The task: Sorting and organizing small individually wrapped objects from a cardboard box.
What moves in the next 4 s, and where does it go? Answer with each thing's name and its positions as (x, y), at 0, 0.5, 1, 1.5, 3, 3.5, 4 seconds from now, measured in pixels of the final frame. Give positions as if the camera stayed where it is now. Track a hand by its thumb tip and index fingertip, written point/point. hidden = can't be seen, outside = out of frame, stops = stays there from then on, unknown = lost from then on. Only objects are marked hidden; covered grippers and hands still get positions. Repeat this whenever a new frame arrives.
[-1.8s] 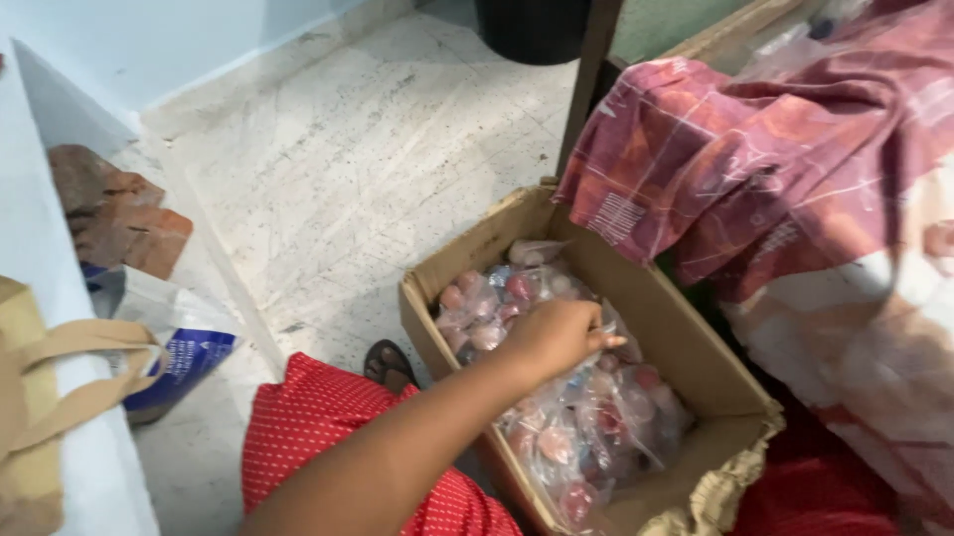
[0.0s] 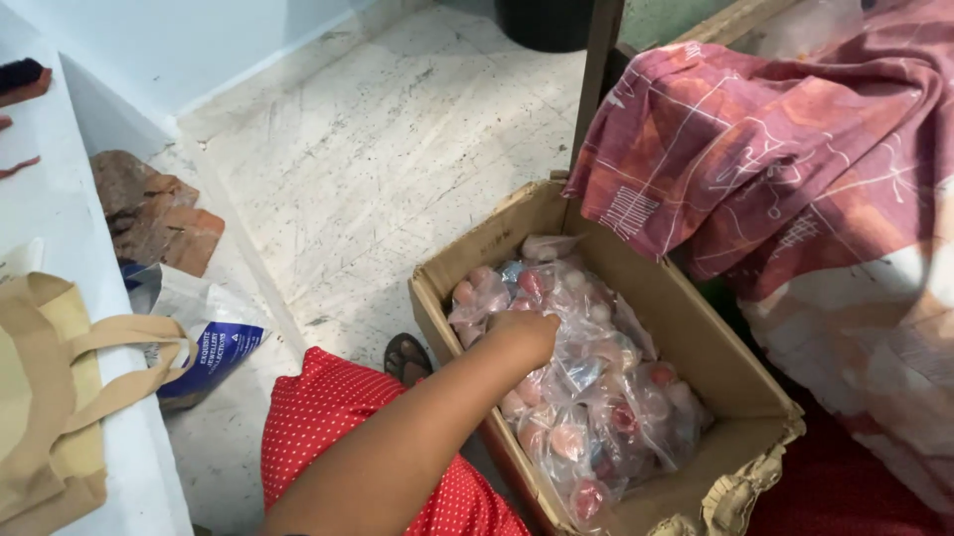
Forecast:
clear packet of pink round items: hidden hidden hidden (636, 347) (523, 275) (548, 267) (527, 270)
left hand: (541, 337)/(549, 324) (535, 341)/(549, 327) (669, 332)/(676, 285) (630, 319)/(624, 317) (500, 282)/(502, 280) (546, 274)/(539, 270) (716, 388)/(739, 327)

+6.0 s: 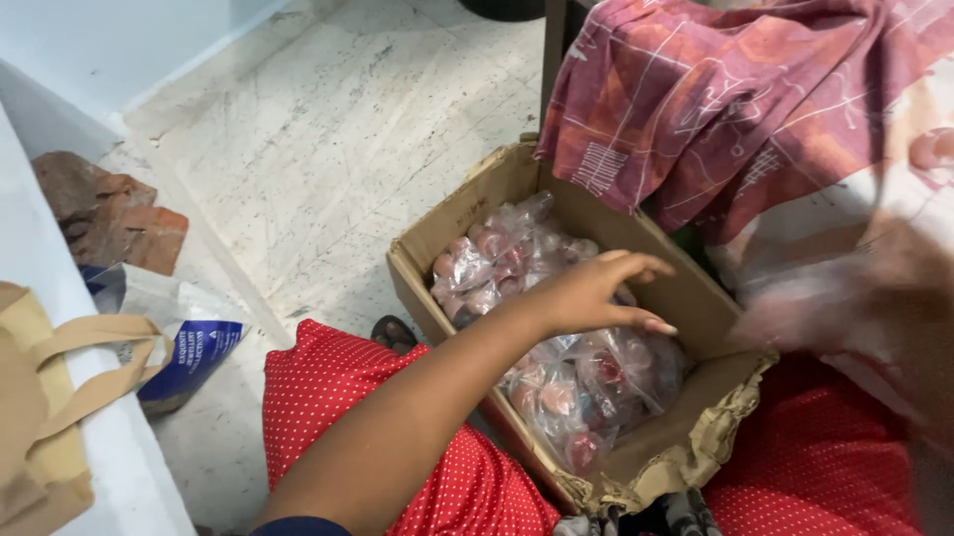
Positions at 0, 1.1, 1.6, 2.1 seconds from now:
clear packet of pink round items: (790, 313) (566, 303) (553, 306) hidden
left hand: (656, 329)/(662, 274) (548, 328)/(549, 325) (536, 360)/(553, 343) (612, 335)/(625, 277)

